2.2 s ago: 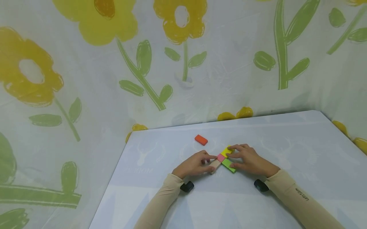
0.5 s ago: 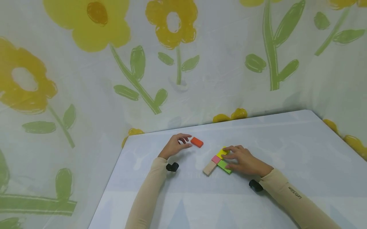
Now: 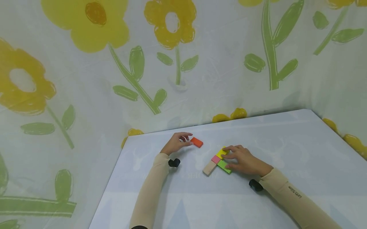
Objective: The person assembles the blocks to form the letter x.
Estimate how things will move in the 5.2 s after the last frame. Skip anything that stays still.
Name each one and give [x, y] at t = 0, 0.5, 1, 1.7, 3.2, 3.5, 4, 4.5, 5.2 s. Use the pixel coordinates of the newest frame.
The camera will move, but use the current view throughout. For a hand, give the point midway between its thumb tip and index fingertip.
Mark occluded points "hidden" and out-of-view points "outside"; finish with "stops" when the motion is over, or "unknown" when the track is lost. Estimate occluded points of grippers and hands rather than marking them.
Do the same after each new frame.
orange rectangular block: [197, 142] [197, 142] [196, 142] [197, 144] [197, 145] [197, 146] [197, 148] [198, 149] [200, 149]
left hand: [191, 140] [192, 141] [193, 141] [193, 143] [192, 145] [192, 146] [193, 147] [193, 148] [195, 149]

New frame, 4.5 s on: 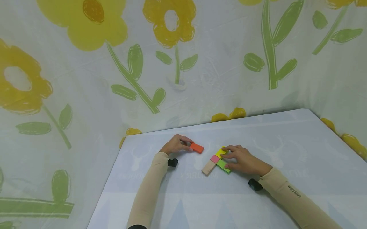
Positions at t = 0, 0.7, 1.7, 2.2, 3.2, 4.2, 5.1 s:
orange rectangular block: [197, 148] [199, 149] [203, 151] [204, 152] [206, 153] stops
left hand: [192, 148] [194, 149] [198, 150] [200, 151] [201, 152] stops

